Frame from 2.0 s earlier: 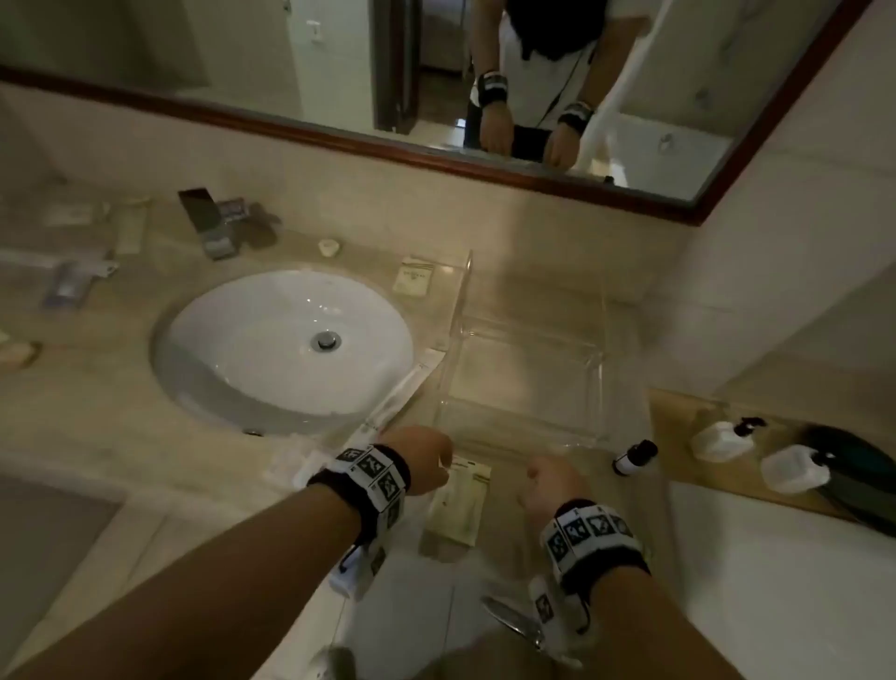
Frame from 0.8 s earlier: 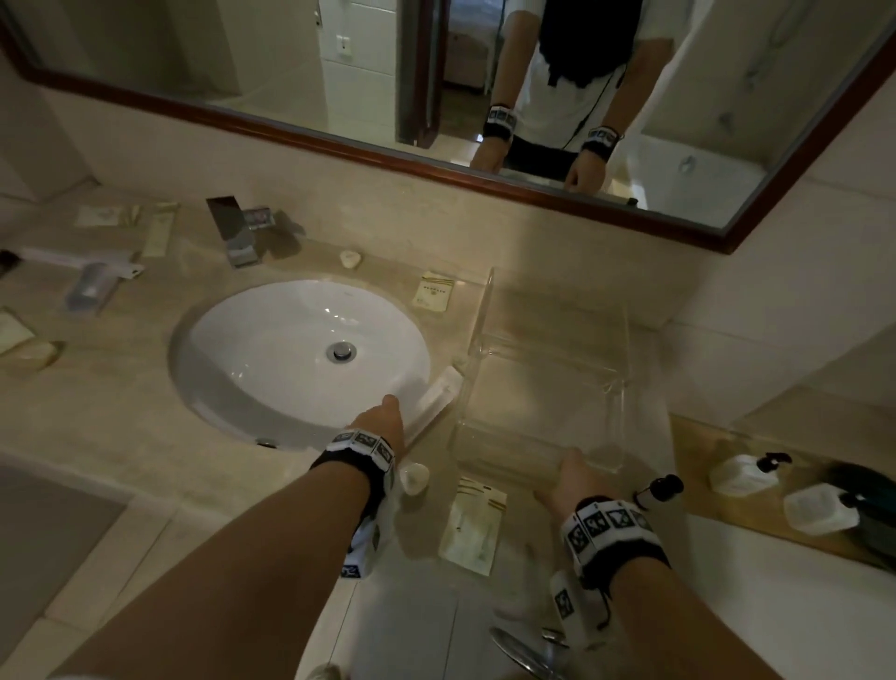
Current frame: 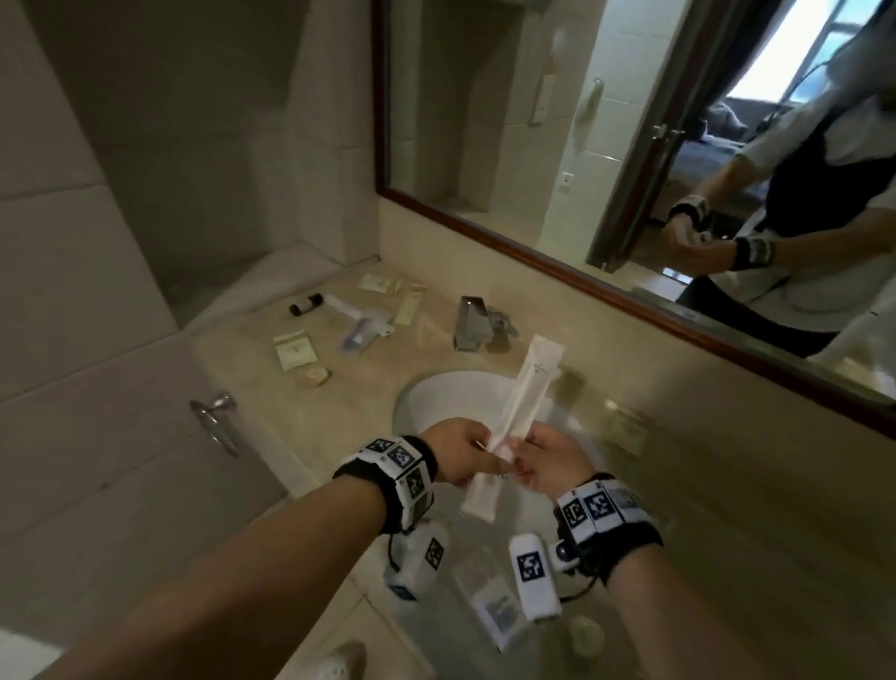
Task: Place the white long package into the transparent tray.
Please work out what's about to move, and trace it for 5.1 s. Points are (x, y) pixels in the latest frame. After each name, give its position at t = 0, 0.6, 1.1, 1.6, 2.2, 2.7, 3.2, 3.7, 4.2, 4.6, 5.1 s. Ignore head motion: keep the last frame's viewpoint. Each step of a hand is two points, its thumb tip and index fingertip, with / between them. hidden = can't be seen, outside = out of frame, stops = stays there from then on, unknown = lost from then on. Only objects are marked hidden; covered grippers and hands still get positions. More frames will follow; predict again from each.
long white package: (515, 423) (402, 324) (372, 313) (366, 318) (447, 291) (614, 317) (763, 476) (794, 601) (762, 598) (748, 591) (742, 575)
long white package: (357, 314) (357, 314) (357, 314) (349, 308) (438, 282) (600, 311) (760, 478) (790, 602) (759, 599) (745, 592) (740, 576)
left hand: (509, 464)/(499, 458) (365, 338)/(371, 329) (346, 348)/(344, 336) (351, 334)/(350, 331) (433, 276)/(437, 286) (578, 311)/(591, 306) (709, 480)/(738, 462) (731, 567)/(737, 549) (696, 554)/(702, 537) (699, 556)/(714, 548) (695, 589)/(696, 563)
right hand: (506, 444)/(500, 446) (393, 343)/(394, 336) (373, 327)/(380, 326) (371, 327)/(380, 332) (437, 288)/(434, 302) (582, 312)/(583, 334) (786, 454)/(808, 465) (856, 644)/(864, 638) (817, 621)/(834, 633) (821, 627)/(842, 625) (776, 655)/(781, 640)

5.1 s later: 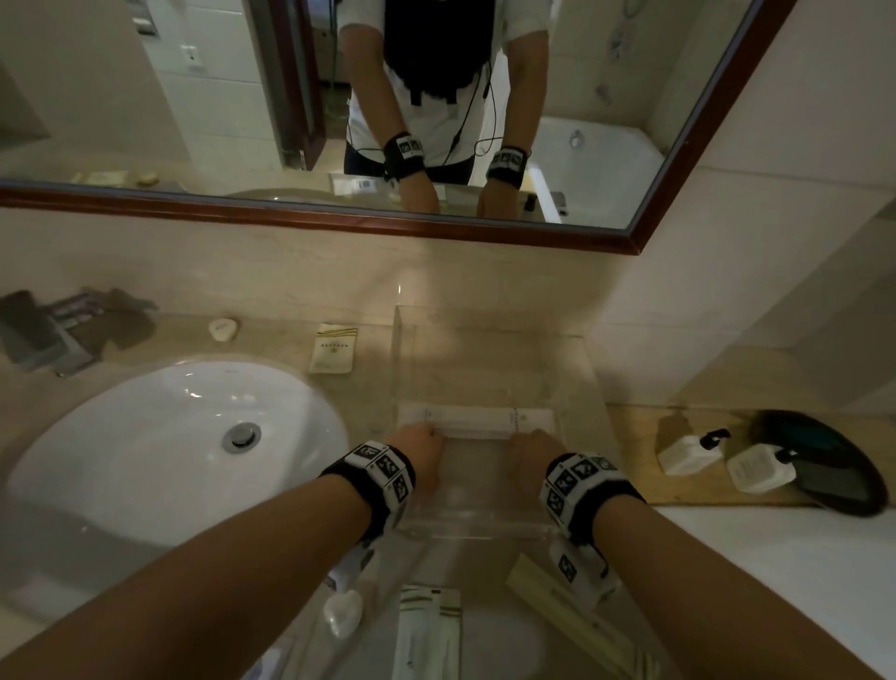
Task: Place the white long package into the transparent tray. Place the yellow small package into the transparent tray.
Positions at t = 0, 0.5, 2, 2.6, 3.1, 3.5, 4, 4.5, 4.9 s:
narrow yellow package: (581, 617) (581, 617) (481, 587) (114, 494) outside outside outside (15, 415) (11, 438)
narrow yellow package: outside outside outside outside outside outside outside outside (17, 435)
left hand: (435, 475)/(433, 445) (441, 475)/(443, 440) (446, 555)/(442, 515) (75, 501)/(59, 512) outside outside outside outside outside
right hand: (514, 470)/(516, 450) (502, 464)/(509, 441) (435, 572)/(452, 550) (152, 508)/(161, 519) outside (6, 398)/(25, 389) outside/(6, 382) (18, 445)/(51, 434) (36, 492)/(60, 467)

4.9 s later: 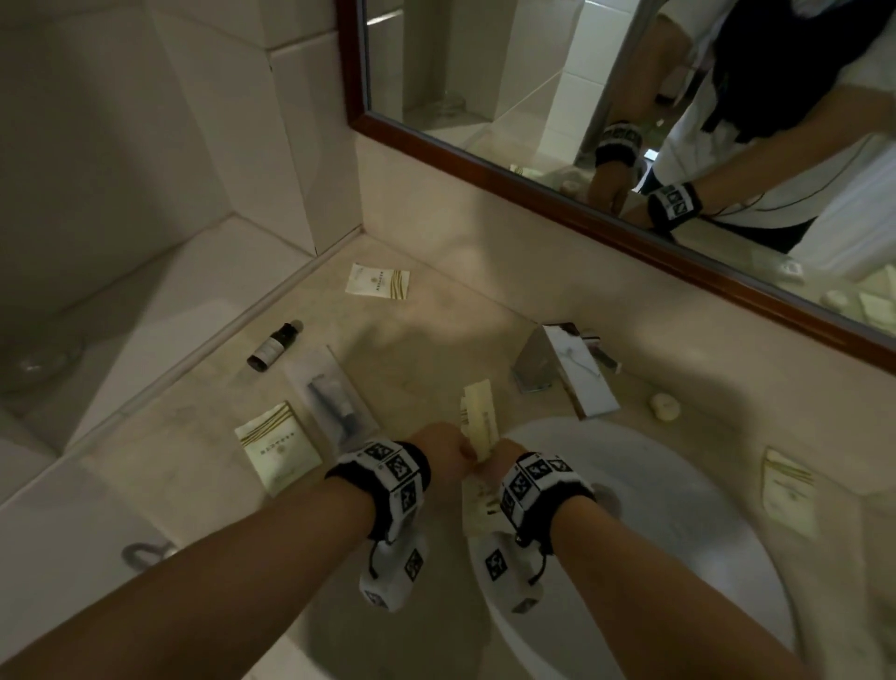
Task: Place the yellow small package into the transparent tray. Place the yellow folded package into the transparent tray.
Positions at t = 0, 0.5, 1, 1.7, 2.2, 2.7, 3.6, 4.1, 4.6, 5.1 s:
narrow yellow package: (482, 435) (601, 559) outside outside outside outside outside stops
narrow yellow package: (470, 425) (576, 537) outside outside outside outside outside stops
left hand: (469, 456)/(463, 461) (538, 526)/(562, 461) outside outside outside outside outside (711, 595)/(701, 568) (420, 483)/(424, 461) (288, 472)/(283, 440)
right hand: (477, 490)/(481, 464) (595, 562)/(588, 520) outside outside outside outside outside (778, 640)/(773, 618) (503, 525)/(508, 513) (449, 508)/(441, 497)

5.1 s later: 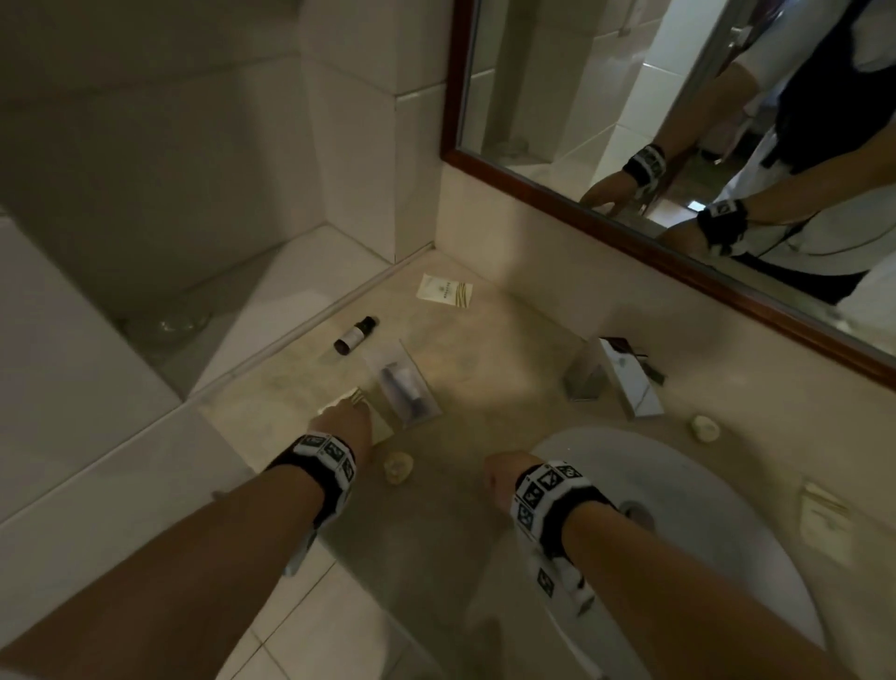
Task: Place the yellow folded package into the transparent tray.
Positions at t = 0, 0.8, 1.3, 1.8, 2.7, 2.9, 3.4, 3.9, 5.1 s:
small yellow striped sachet: (358, 418) (471, 399) (484, 382) (399, 309) (485, 278) (555, 290) (796, 426) (801, 513) outside
small yellow striped sachet: (445, 290) (445, 290) (445, 290) (445, 290) (507, 240) (563, 269) (787, 413) (779, 507) outside
small yellow striped sachet: (827, 524) (827, 524) (827, 524) hidden hidden hidden hidden (824, 520) outside
left hand: (362, 441)/(358, 415) (456, 399)/(465, 393) (476, 379)/(469, 368) (392, 309)/(394, 299) (488, 249)/(491, 271) (573, 268)/(562, 265) (792, 421)/(831, 361) (796, 515)/(808, 502) outside
right hand: (500, 491)/(491, 483) (463, 423)/(472, 388) (498, 391)/(500, 378) (456, 317)/(461, 300) (530, 267)/(519, 256) (585, 293)/(576, 287) (839, 491)/(831, 490) (799, 569)/(792, 533) outside

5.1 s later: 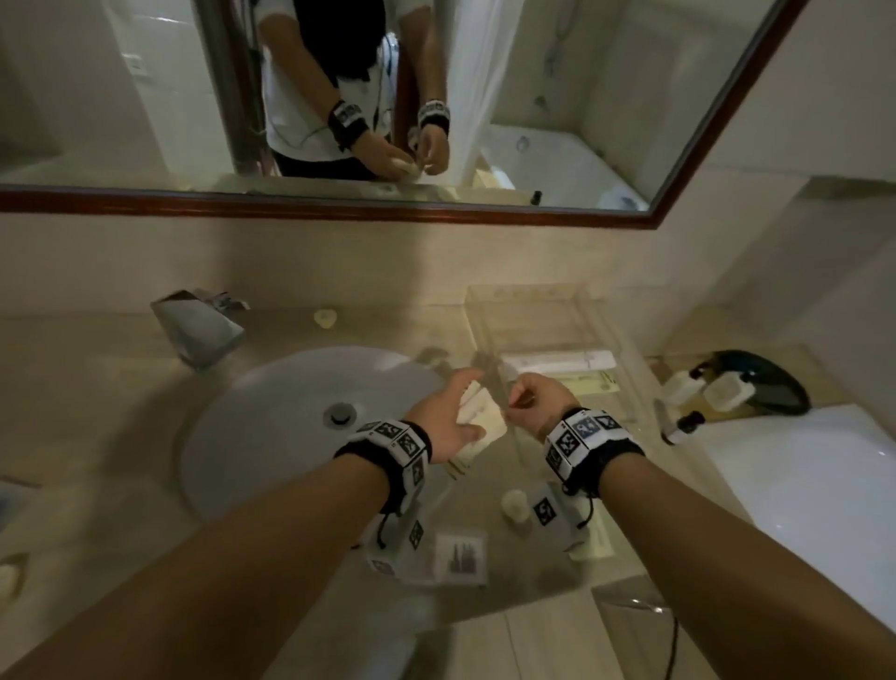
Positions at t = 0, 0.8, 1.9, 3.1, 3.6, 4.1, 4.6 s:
small yellow striped sachet: (477, 423) (577, 438) (621, 485) (629, 476) (617, 438) (556, 398) (542, 402)
small yellow striped sachet: (477, 421) (574, 438) (619, 485) (628, 476) (616, 438) (556, 399) (541, 403)
small yellow striped sachet: (482, 421) (576, 438) (619, 485) (628, 476) (616, 438) (556, 398) (541, 403)
folded yellow striped package: (592, 536) (612, 512) (635, 486) (637, 476) (624, 438) (560, 397) (543, 401)
left hand: (482, 426)/(480, 374) (571, 448)/(571, 427) (599, 500)/(589, 472) (605, 476)/(595, 459) (609, 468)/(592, 450) (562, 410)/(544, 402) (517, 408)/(507, 420)
right hand: (510, 412)/(514, 406) (608, 505)/(606, 496) (640, 498)/(643, 482) (651, 488)/(641, 475) (626, 459)/(622, 440) (559, 403)/(556, 397) (540, 396)/(540, 395)

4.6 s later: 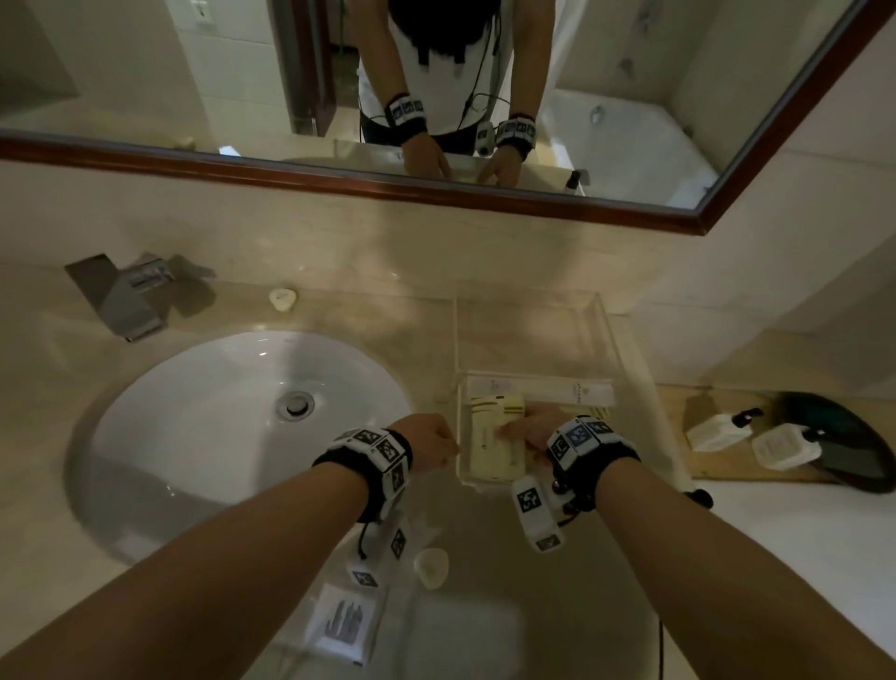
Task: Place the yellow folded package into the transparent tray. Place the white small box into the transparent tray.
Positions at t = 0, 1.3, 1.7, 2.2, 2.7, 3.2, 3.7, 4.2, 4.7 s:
small white box: (343, 621) (343, 621) (343, 621) (343, 621) (312, 591) (218, 551) outside outside outside
left hand: (457, 441)/(446, 453) (481, 489)/(481, 475) (438, 545)/(448, 523) (315, 660)/(334, 582) (304, 609)/(303, 540) (215, 535)/(203, 455) outside outside outside
right hand: (492, 430)/(499, 426) (519, 473)/(506, 468) (473, 531)/(460, 529) (375, 588)/(365, 581) (316, 616)/(327, 570) (231, 553)/(233, 520) outside/(19, 508) outside outside/(11, 411)

